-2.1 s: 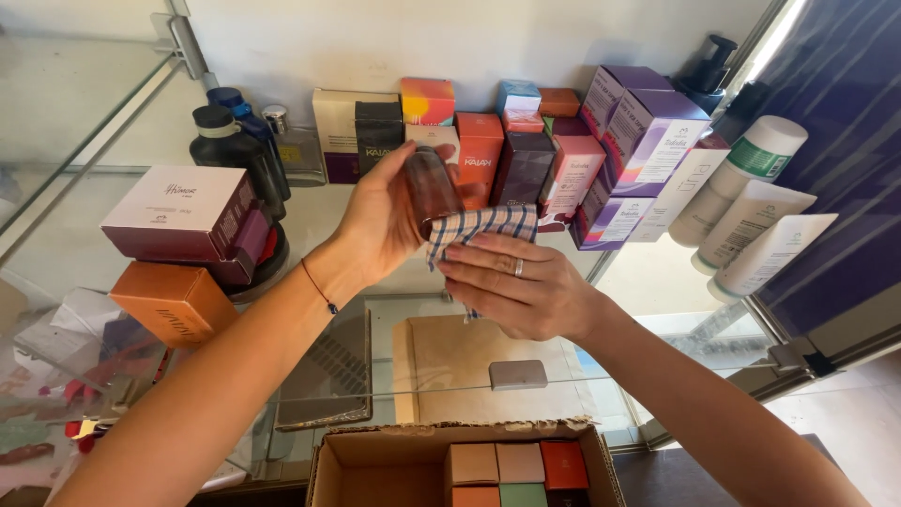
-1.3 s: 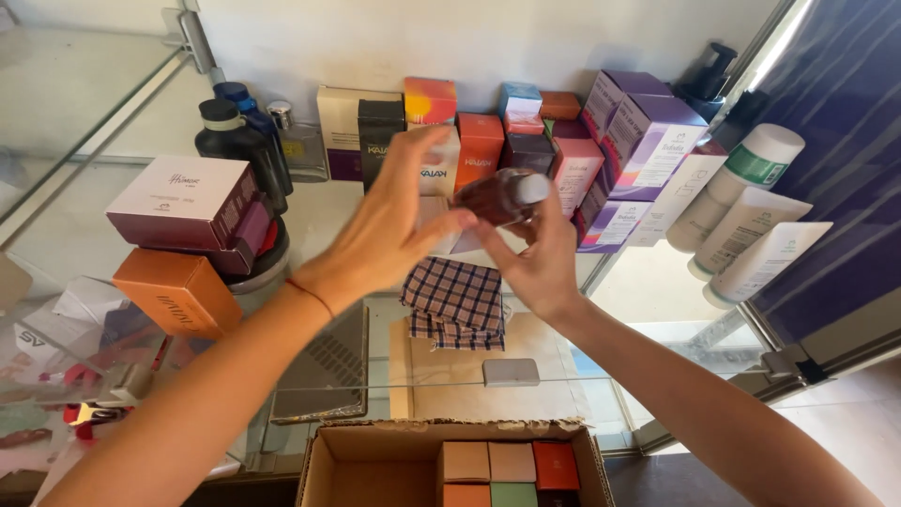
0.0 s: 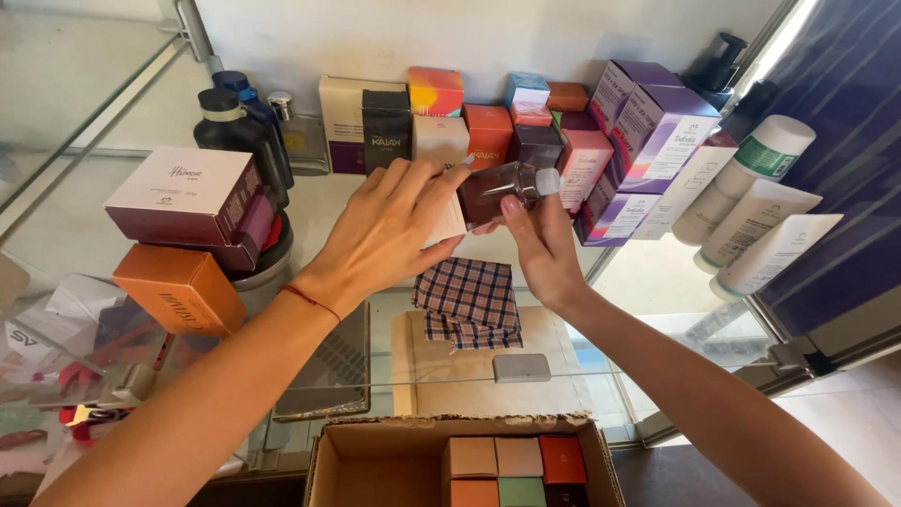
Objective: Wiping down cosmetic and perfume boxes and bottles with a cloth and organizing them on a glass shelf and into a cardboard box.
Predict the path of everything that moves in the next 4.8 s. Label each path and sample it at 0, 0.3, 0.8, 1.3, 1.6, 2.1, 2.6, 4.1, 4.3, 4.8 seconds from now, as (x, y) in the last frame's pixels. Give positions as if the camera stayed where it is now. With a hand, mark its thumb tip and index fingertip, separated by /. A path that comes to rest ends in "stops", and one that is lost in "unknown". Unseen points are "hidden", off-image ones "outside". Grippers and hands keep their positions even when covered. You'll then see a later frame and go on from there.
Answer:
checkered cloth: (466, 300) (466, 300) (466, 300) (466, 300) (466, 300) (466, 300) (462, 300) (477, 184) (451, 216) (428, 260)
cream Kaiak perfume box: (441, 220) (446, 225) (447, 217) (447, 207) (439, 205) (438, 209) (425, 192) (436, 248) (443, 202) (431, 189)
left hand: (454, 232)/(462, 173) (464, 235)/(473, 181) (465, 231)/(467, 167) (461, 218)/(455, 188) (465, 227)/(447, 177) (460, 232)/(449, 182) (456, 209)/(418, 152) (454, 177)/(465, 176) (424, 159)/(441, 162) (396, 144)/(456, 170)
right hand: (509, 202)/(509, 171) (505, 200)/(522, 165) (488, 209)/(500, 180) (494, 209)/(493, 174) (472, 223)/(465, 188) (469, 227)/(458, 201) (435, 285)/(462, 256) (461, 234)/(431, 218) (440, 266)/(406, 245) (411, 312)/(400, 312)

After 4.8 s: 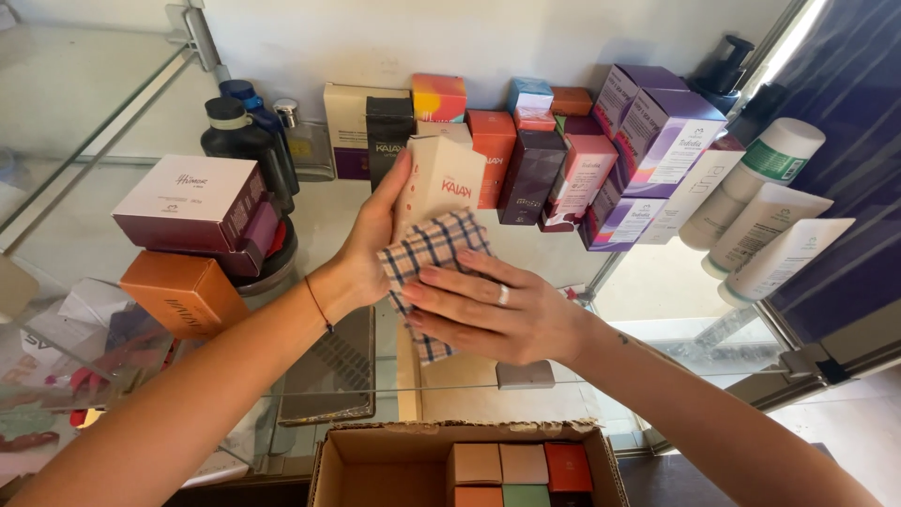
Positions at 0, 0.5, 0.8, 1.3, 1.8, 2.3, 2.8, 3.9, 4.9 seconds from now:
checkered cloth: (436, 268) (481, 209) (510, 193) (456, 253) (530, 188) (503, 205) (494, 270) (460, 297) (460, 297)
cream Kaiak perfume box: (439, 197) (438, 251) (454, 224) (458, 200) (463, 227) (461, 216) (467, 220) (458, 216) (451, 215)
left hand: (404, 152)/(464, 178) (437, 169)/(495, 192) (466, 204)/(488, 197) (420, 160)/(498, 196) (490, 250)/(476, 194) (488, 247)/(452, 179) (500, 264)/(453, 192) (459, 233)/(452, 186) (492, 246)/(459, 171)
right hand: (419, 319)/(408, 320) (488, 252)/(453, 225) (538, 223)/(512, 174) (478, 295)/(430, 265) (559, 211)/(544, 164) (482, 280)/(443, 216) (487, 210)/(468, 240) (479, 229)/(485, 190) (446, 257)/(457, 203)

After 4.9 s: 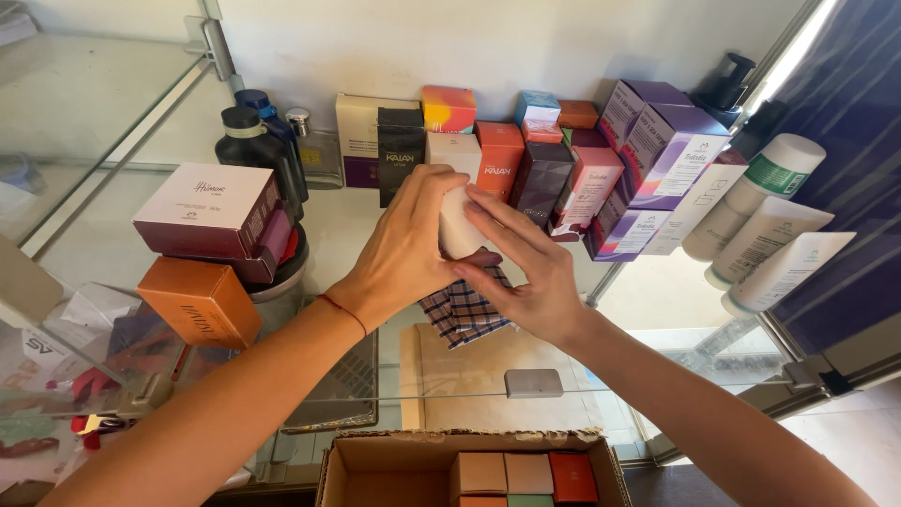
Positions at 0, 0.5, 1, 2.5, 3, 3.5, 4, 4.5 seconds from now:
checkered cloth: (465, 308) (465, 308) (483, 292) (485, 297) (485, 300) (498, 299) (591, 316) (611, 303)
cream Kaiak perfume box: (459, 223) (447, 206) (438, 210) (455, 198) stops
left hand: (499, 253)/(468, 180) (494, 236)/(447, 172) (485, 235)/(426, 174) (458, 220)/(423, 138) (467, 223)/(412, 126) (476, 229)/(453, 152) (508, 284)/(470, 214) (497, 275)/(481, 243)
right hand: (454, 264)/(466, 211) (459, 255)/(482, 189) (468, 267)/(485, 225) (462, 270)/(475, 191) (465, 269)/(477, 193) (508, 348)/(490, 307) (593, 369)/(592, 324) outside/(503, 506)

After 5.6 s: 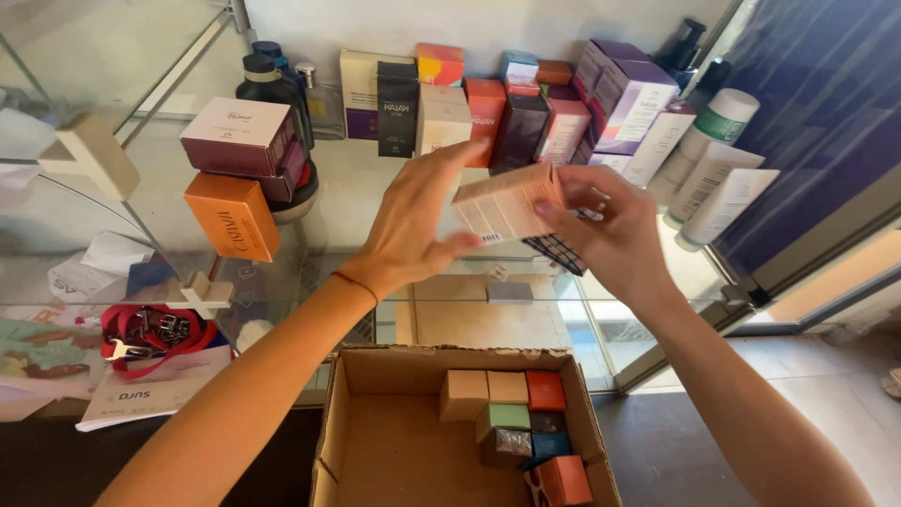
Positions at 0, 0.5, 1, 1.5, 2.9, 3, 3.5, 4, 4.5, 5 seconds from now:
checkered cloth: (558, 251) (558, 251) (558, 251) (558, 251) (558, 251) (558, 251) (558, 251) (562, 218) (541, 287) (537, 168)
small peach-orange carton: (507, 206) (475, 200) (466, 190) (468, 188) (431, 136) (426, 141) (428, 195) (397, 190) stops
white oval bottle with orange cap: hidden hidden hidden hidden (500, 185) (500, 178) (505, 173) (503, 165) (522, 165) (489, 143)
left hand: (487, 244)/(484, 141) (480, 220)/(482, 168) (472, 212)/(480, 156) (474, 215)/(482, 161) (486, 167)/(495, 171) (478, 162)/(483, 168) (495, 222)/(477, 149) (500, 186)/(503, 150) (531, 182)/(521, 157) (479, 121)/(504, 136)
right hand: (540, 210)/(553, 176) (476, 198)/(477, 187) (493, 178)/(486, 160) (512, 191)/(495, 198) (481, 210)/(483, 187) (487, 200)/(490, 184) (513, 169)/(514, 152) (543, 251)/(576, 196) (541, 342)/(531, 282) (545, 207)/(535, 181)

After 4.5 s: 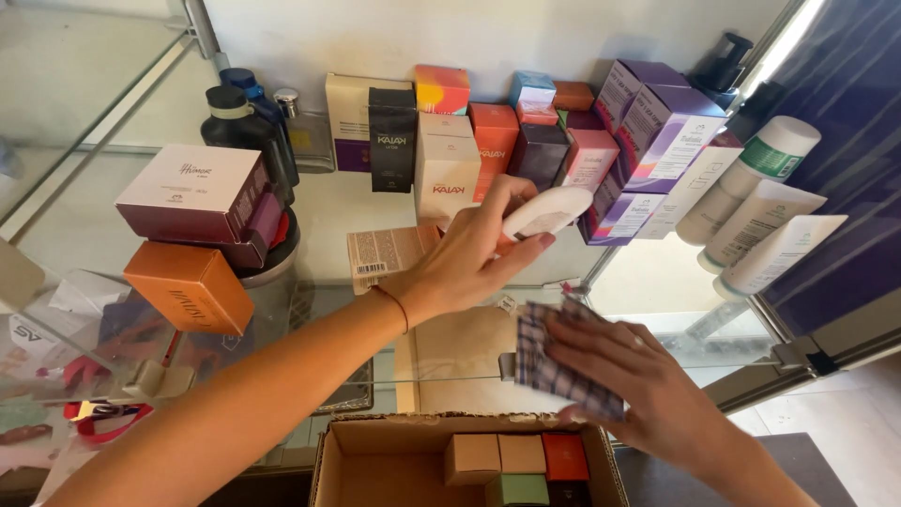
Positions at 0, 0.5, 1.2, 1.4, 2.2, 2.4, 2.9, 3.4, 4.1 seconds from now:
checkered cloth: (563, 359) (561, 232) (530, 191) (502, 227) (525, 188) (499, 226) (538, 184) (515, 217) (502, 201)
white oval bottle with orange cap: (539, 217) (498, 186) (492, 198) (491, 170) (491, 204) (497, 178) (497, 201) (501, 160) (503, 176)
left hand: (551, 240)/(538, 206) (487, 165)/(515, 174) (491, 168)/(509, 180) (476, 155)/(493, 166) (485, 177)/(509, 193) (472, 171)/(498, 181) (496, 174)/(519, 193) (494, 167)/(506, 149) (499, 200)/(511, 184)
right hand: (562, 418)/(549, 347) (567, 266)/(555, 234) (539, 225)/(524, 180) (511, 258)/(476, 231) (534, 224)/(516, 176) (501, 267)/(460, 231) (546, 216)/(531, 167) (528, 252)/(498, 212) (507, 241)/(492, 194)

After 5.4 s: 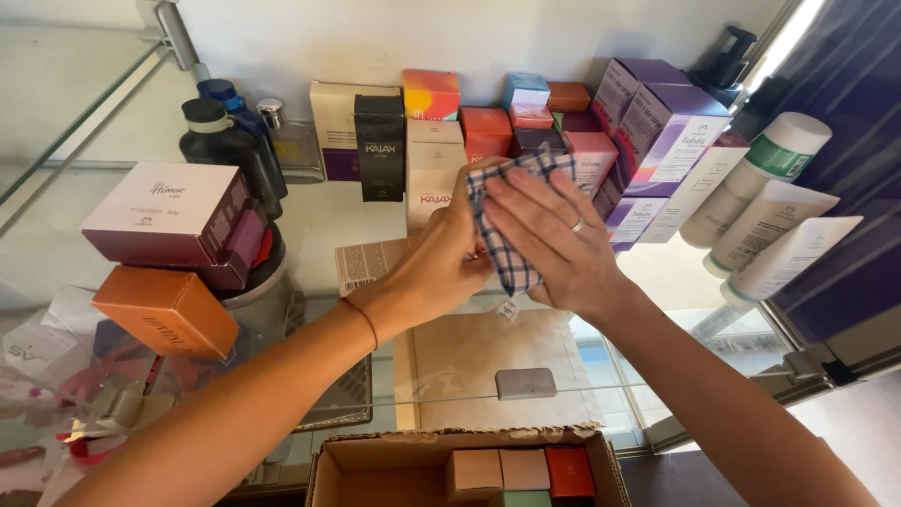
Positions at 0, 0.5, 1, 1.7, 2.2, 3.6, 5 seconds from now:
checkered cloth: (514, 218) (558, 179) (520, 230) (537, 303) (537, 303) (537, 303) (592, 242)
small peach-orange carton: (380, 265) (380, 265) (380, 265) (380, 265) (426, 276) (435, 251) (479, 253)
white oval bottle with orange cap: hidden (507, 197) (495, 180) (523, 207) (484, 223) hidden hidden
left hand: (513, 248)/(515, 165) (506, 223)/(490, 192) (511, 205)/(475, 168) (536, 242)/(500, 148) (430, 301)/(434, 251) (457, 279)/(444, 207) (512, 307)/(477, 247)
right hand: (513, 280)/(488, 206) (554, 205)/(557, 162) (513, 238)/(507, 241) (522, 215)/(531, 176) (502, 221)/(504, 183) (465, 261)/(456, 228) (607, 262)/(583, 208)

